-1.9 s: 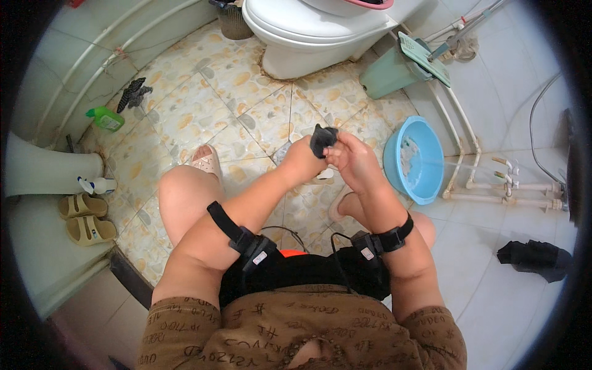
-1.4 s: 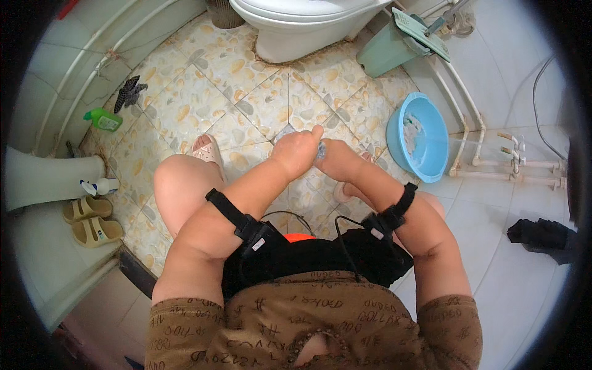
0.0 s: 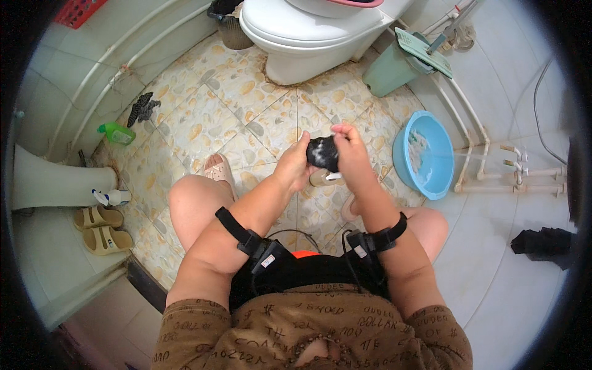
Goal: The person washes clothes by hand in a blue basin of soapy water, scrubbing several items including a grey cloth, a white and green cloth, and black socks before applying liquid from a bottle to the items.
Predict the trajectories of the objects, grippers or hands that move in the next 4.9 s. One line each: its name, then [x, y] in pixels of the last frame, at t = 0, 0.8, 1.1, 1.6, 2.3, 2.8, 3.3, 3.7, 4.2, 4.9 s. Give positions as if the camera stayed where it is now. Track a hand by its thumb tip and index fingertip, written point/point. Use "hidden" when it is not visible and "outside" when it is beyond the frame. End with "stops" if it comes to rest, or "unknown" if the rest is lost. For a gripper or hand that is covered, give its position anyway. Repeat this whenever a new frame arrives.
small dark grey sock: [323, 154] [324, 164] [327, 157] [341, 132] [319, 151] [336, 139] [318, 132] [303, 135] [325, 158] [333, 157]
left hand: [303, 131]/[316, 138] [300, 133]/[320, 142] [317, 124]/[321, 131] [308, 123]/[310, 138] [311, 130]/[318, 134] [302, 131]/[295, 128] [311, 127]/[308, 110] [293, 121]/[298, 124] [301, 119]/[320, 125] [347, 170]/[337, 140]
right hand: [327, 136]/[329, 134] [331, 132]/[334, 139] [342, 135]/[335, 132] [362, 108]/[353, 105] [324, 127]/[326, 138] [363, 122]/[361, 123] [352, 133]/[324, 136] [299, 155]/[301, 151] [320, 132]/[318, 129] [320, 128]/[316, 130]

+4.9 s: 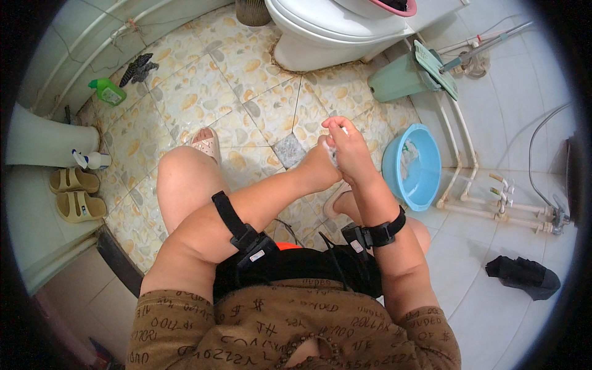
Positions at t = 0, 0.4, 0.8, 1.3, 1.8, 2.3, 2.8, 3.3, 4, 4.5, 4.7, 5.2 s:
small dark grey sock: [333, 152] [327, 150] [431, 174] [417, 179] stops
shampoo pump bottle: [323, 172] [323, 172] [323, 172] [328, 157] [393, 144] [414, 153] [420, 144] [399, 148] [341, 162] [346, 165] stops
bunch of black socks: [394, 5] [394, 5] [394, 5] [394, 5] [394, 5] [394, 5] [394, 5] [394, 5] [394, 5] [394, 5] [394, 5] outside
left hand: [347, 167]/[342, 136] [335, 160]/[315, 112] [312, 117]/[297, 107] [314, 113]/[307, 109] [335, 114]/[339, 131] [328, 116]/[333, 137] [322, 113]/[332, 126] [328, 117]/[337, 138] [299, 125]/[295, 126] [300, 118]/[298, 118] [302, 123]/[300, 123] [306, 123]/[307, 122]
right hand: [330, 121]/[325, 122] [346, 139]/[341, 138] [406, 155]/[403, 154] [356, 156]/[358, 153] [438, 151]/[434, 146] [444, 166]/[443, 159] [425, 153]/[418, 142] [421, 147]/[419, 145] [338, 166]/[346, 165] [366, 171]/[368, 164] [401, 107]/[404, 107] outside

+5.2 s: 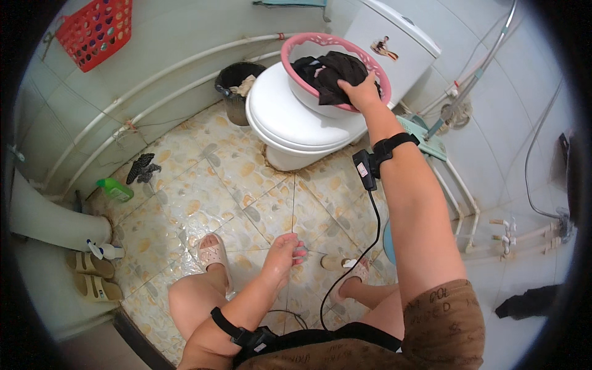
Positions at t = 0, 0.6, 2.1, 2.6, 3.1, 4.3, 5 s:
bunch of black socks: [340, 76] [395, 89] [307, 255] [323, 247] [389, 235] hidden [414, 248]
lilac and black sock: [377, 100] [377, 100] [377, 100] [377, 100] [377, 100] [363, 93] [428, 192]
left hand: [298, 241]/[299, 237] [305, 230]/[309, 229] [301, 243]/[309, 240] [315, 256]/[320, 240] [309, 234]/[307, 227] [285, 235]/[289, 231] [298, 235]/[303, 232]
right hand: [343, 85]/[374, 73] [432, 66]/[433, 49] [335, 249]/[327, 249] [320, 256]/[303, 257] [430, 239]/[420, 232] [361, 106]/[368, 89] [456, 190]/[456, 191]

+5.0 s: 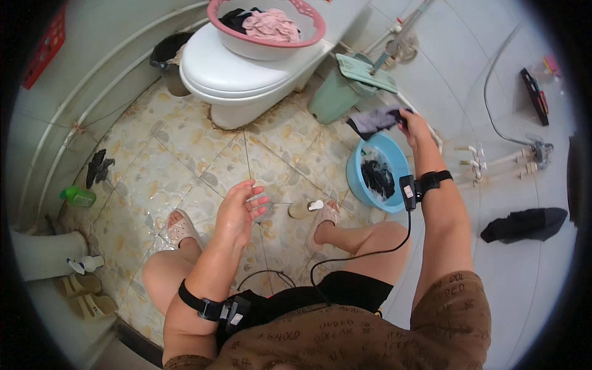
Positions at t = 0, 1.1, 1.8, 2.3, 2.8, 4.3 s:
lilac and black sock: [375, 121] [379, 189] stops
pink striped cloth: [271, 25] outside [274, 201] [257, 223] [259, 217] [285, 223]
left hand: [243, 186]/[248, 182] [245, 186]/[249, 183] [248, 180]/[260, 176] [249, 205]/[259, 201] [261, 208]/[252, 201] [286, 219]/[278, 207]
right hand: [404, 115]/[404, 117] outside [290, 186]/[288, 173] [262, 203]/[258, 206] [314, 185]/[310, 186] [308, 192]/[305, 193]

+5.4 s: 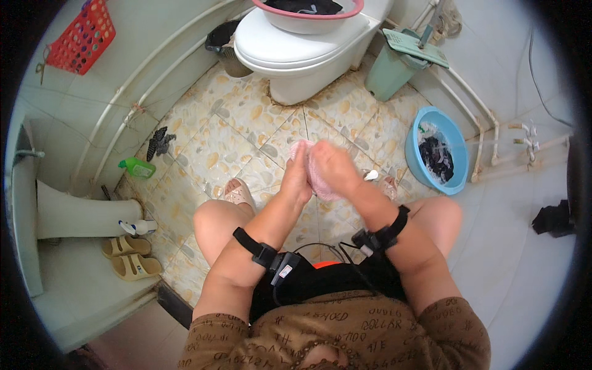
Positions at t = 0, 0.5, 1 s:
pink striped cloth: [315, 172] [328, 171] [318, 157]
left hand: [298, 143]/[316, 145] [305, 136]/[318, 140] [314, 142]/[325, 141]
right hand: [312, 156]/[313, 158] [327, 146]/[324, 139] [311, 171]/[315, 163]

